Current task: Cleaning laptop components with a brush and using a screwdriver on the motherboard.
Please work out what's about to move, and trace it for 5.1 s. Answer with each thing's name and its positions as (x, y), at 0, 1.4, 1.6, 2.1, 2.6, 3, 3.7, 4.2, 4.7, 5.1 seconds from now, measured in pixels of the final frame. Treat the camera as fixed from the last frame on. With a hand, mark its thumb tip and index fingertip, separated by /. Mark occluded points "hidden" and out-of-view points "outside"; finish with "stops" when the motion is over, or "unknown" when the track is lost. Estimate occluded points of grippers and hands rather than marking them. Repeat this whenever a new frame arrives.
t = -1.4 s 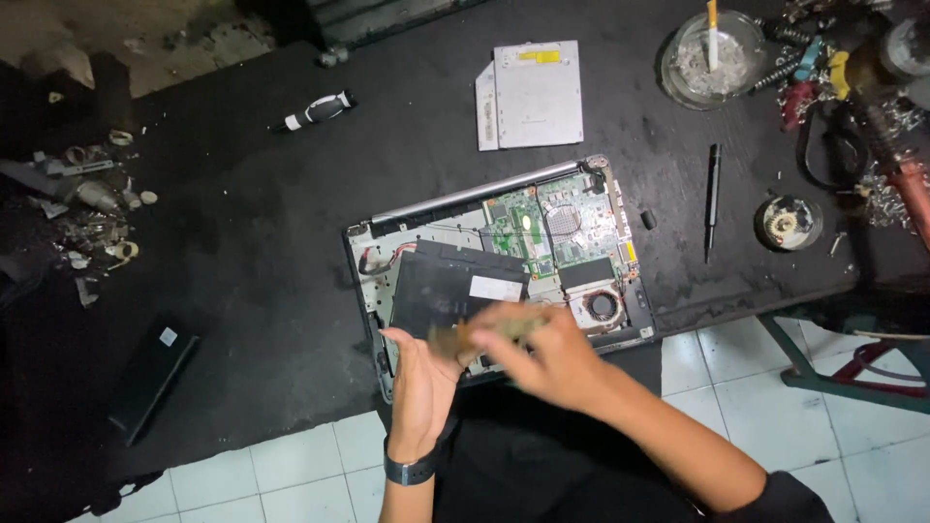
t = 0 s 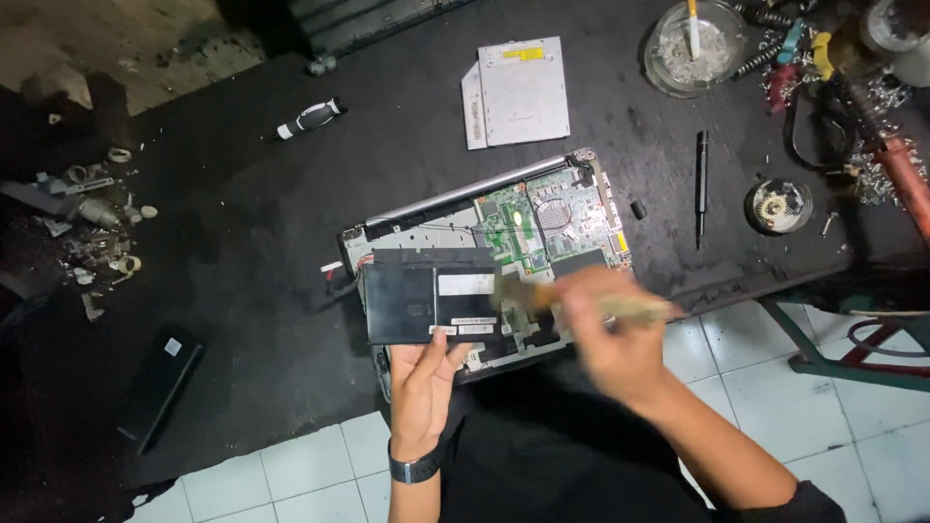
black laptop battery: (433, 298) (472, 355) (479, 362) (486, 370) (487, 359) (470, 349) (466, 338) (454, 342) (442, 340) (444, 345)
wooden-handled paintbrush: (578, 301) (535, 365) (576, 291) (526, 330) (549, 327) (572, 292) (504, 388) (534, 408) (547, 425) (569, 346)
left hand: (440, 337)/(413, 294) (398, 326)/(446, 267) (399, 322)/(458, 294) (417, 312)/(498, 264) (444, 304)/(497, 255) (400, 306)/(461, 247) (447, 360)/(464, 243) (399, 297)/(433, 245) (401, 315)/(405, 266) (389, 332)/(411, 264)
right hand: (575, 297)/(568, 302) (528, 369)/(520, 375) (559, 283)/(561, 286) (503, 331)/(497, 339) (523, 315)/(516, 331) (559, 274)/(552, 288) (495, 380)/(488, 387) (519, 396)/(520, 415) (537, 409)/(533, 417) (563, 333)/(554, 346)

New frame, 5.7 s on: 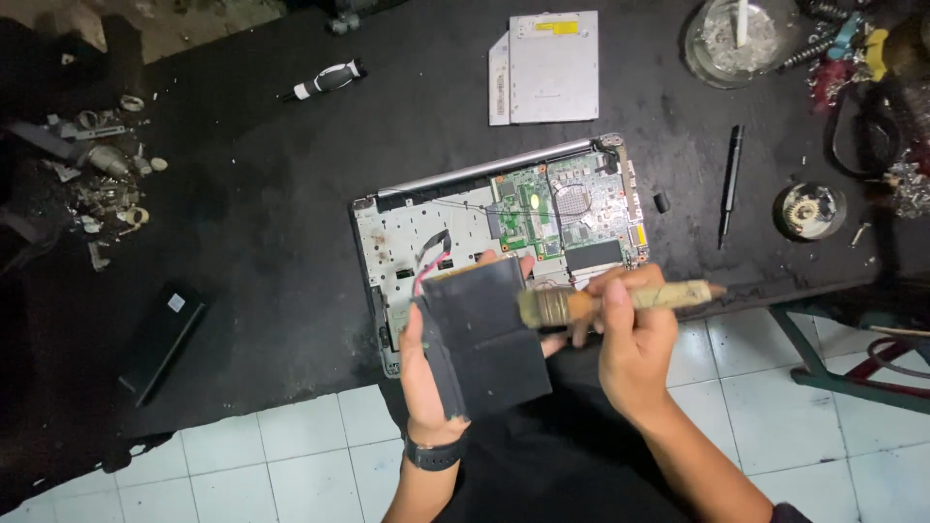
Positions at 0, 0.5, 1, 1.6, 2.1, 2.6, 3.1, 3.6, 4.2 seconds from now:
black laptop battery: (482, 340) (498, 360) (459, 303) (452, 316) (477, 324) (470, 337) (490, 341) (505, 350) (371, 137)
wooden-handled paintbrush: (616, 301) (581, 259) (665, 372) (590, 377) (539, 397) (611, 407) (588, 306) (533, 314) (638, 403)
left hand: (413, 307)/(481, 263) (451, 351)/(451, 333) (382, 289)/(422, 225) (412, 293)/(431, 224) (455, 292)/(478, 239) (437, 296)/(482, 263) (455, 306)/(462, 297) (458, 308)/(476, 292) (293, 134)/(297, 84)
right hand: (615, 287)/(605, 297) (565, 243)/(561, 272) (657, 362)/(663, 373) (583, 368)/(567, 369) (513, 388)/(528, 404) (587, 403)/(567, 404) (558, 299)/(560, 305) (517, 311)/(526, 335) (638, 385)/(639, 402)

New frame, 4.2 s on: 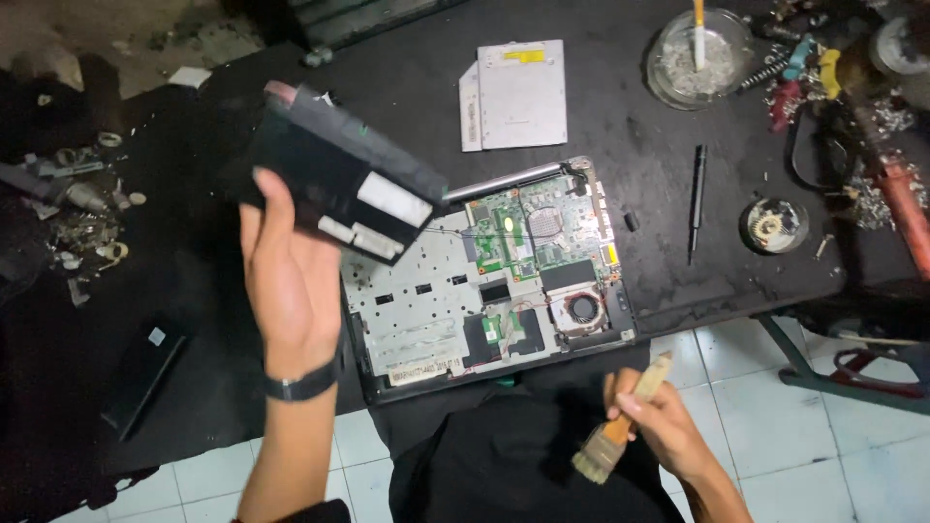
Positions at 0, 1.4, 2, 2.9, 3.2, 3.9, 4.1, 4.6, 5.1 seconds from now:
black laptop battery: (346, 171) (419, 137) stops
wooden-handled paintbrush: (622, 420) (600, 388) (594, 366) hidden hidden hidden hidden hidden hidden
left hand: (262, 181)/(268, 129) (386, 149)/(372, 146) (297, 340)/(301, 328) (318, 329)/(324, 321) (310, 331)/(314, 324) (310, 332)/(311, 334) (310, 334)/(312, 339) (309, 328)/(353, 371) (313, 347)/(316, 353)
right hand: (621, 402)/(623, 419) (603, 362)/(598, 384) (607, 349)/(589, 361) (550, 387)/(536, 372) (542, 372)/(530, 356) (551, 347)/(544, 327) (543, 345)/(536, 323) (526, 349)/(520, 321) (491, 365)/(483, 329)

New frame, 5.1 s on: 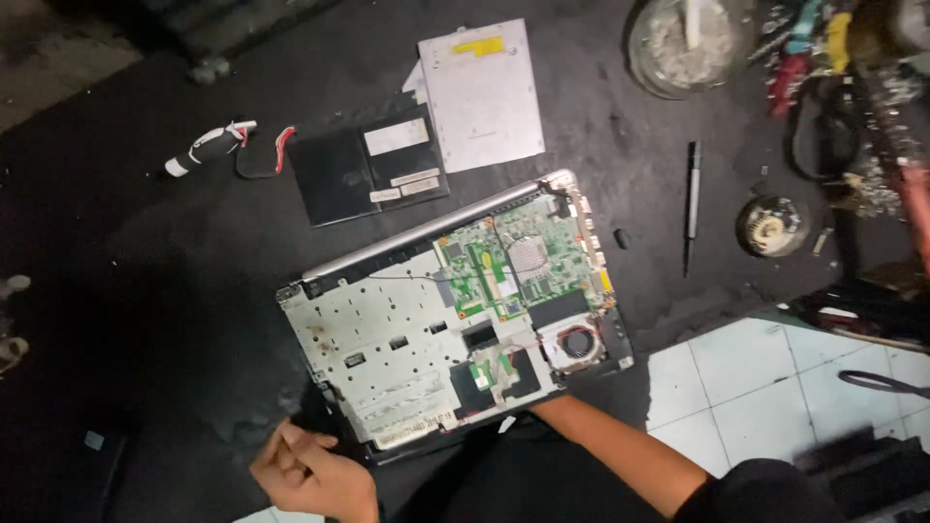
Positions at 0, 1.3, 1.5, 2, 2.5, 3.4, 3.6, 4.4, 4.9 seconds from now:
wooden-handled paintbrush: hidden (708, 317) (692, 301) (675, 293) (659, 277) stops
slim black screwdriver: (690, 206) (690, 206) (690, 206) (690, 206) (690, 206) (694, 195) (691, 203) (683, 278) (665, 296)
left hand: (286, 430)/(290, 430) (283, 456)/(286, 449) (283, 456)/(286, 448) (292, 449)/(294, 442) (288, 455)/(291, 448) (293, 449)/(296, 443) (292, 455)/(293, 446) (286, 453)/(289, 444) (286, 445)/(291, 435)
right hand: (480, 376)/(466, 339) (698, 385)/(679, 384) (683, 371)/(669, 358) (655, 353)/(675, 319) (679, 342)/(681, 287) (693, 251)/(714, 216) (709, 260)/(736, 215) (667, 327)/(775, 284) (651, 326)/(755, 307)

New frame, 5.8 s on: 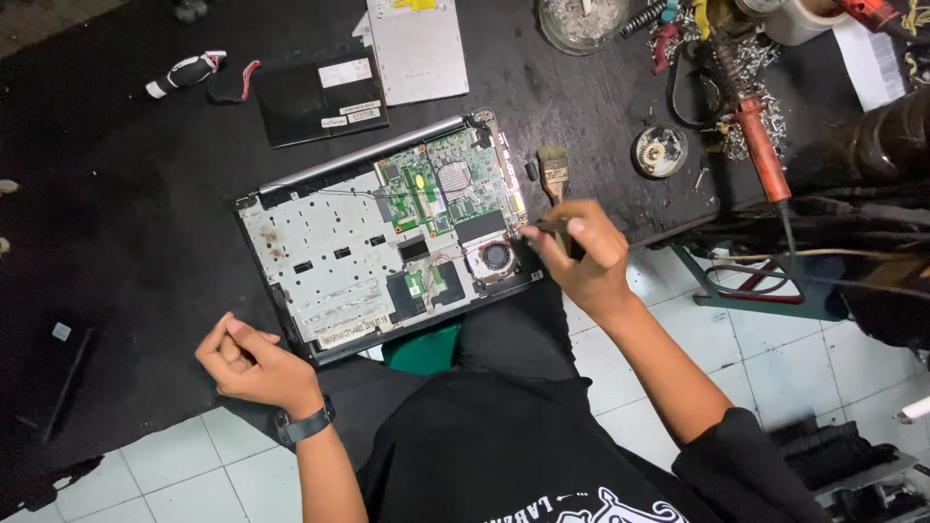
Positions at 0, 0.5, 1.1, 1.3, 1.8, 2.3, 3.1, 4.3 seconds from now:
slim black screwdriver: (551, 227) (553, 227) (549, 226) (558, 224) (563, 223) (551, 227) (555, 221) (563, 266)
left hand: (228, 327)/(233, 320) (227, 328)/(234, 319) (227, 329)/(233, 321) (227, 330)/(233, 320) (229, 327)/(234, 317) (323, 280)/(332, 266) (331, 280)/(335, 263) (432, 276)/(442, 266)
right hand: (530, 227)/(570, 216) (538, 226)/(582, 215) (537, 223)/(582, 209) (537, 227)/(585, 210) (543, 231)/(590, 218) (533, 229)/(582, 217) (539, 224)/(587, 204) (546, 272)/(634, 255)

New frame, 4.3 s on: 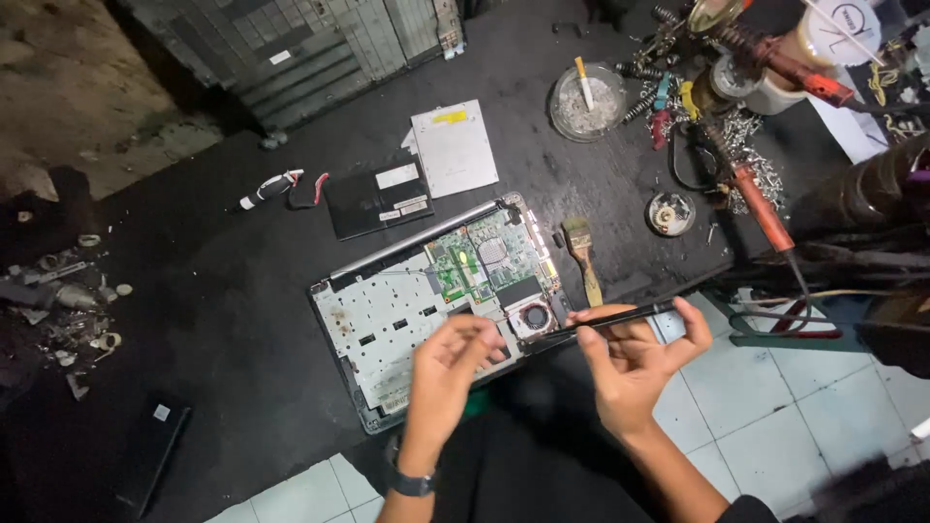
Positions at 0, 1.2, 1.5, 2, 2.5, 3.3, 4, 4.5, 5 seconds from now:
slim black screwdriver: (603, 321) (649, 334) (637, 326) (565, 343) (470, 385) (447, 386) (433, 419) (430, 414) (438, 400)
left hand: (489, 338)/(496, 328) (444, 151)/(445, 153) (461, 202)/(455, 188) (434, 400)/(406, 357) (441, 402)/(418, 353) (431, 402)/(416, 355) (440, 410)/(413, 356) stops
right hand: (588, 327)/(662, 309) (622, 340)/(708, 317) (608, 334)/(694, 310) (547, 347)/(592, 315) (461, 391)/(496, 353) (442, 392)/(450, 359) (430, 410)/(408, 422) (433, 417)/(408, 425) (434, 407)/(411, 425)

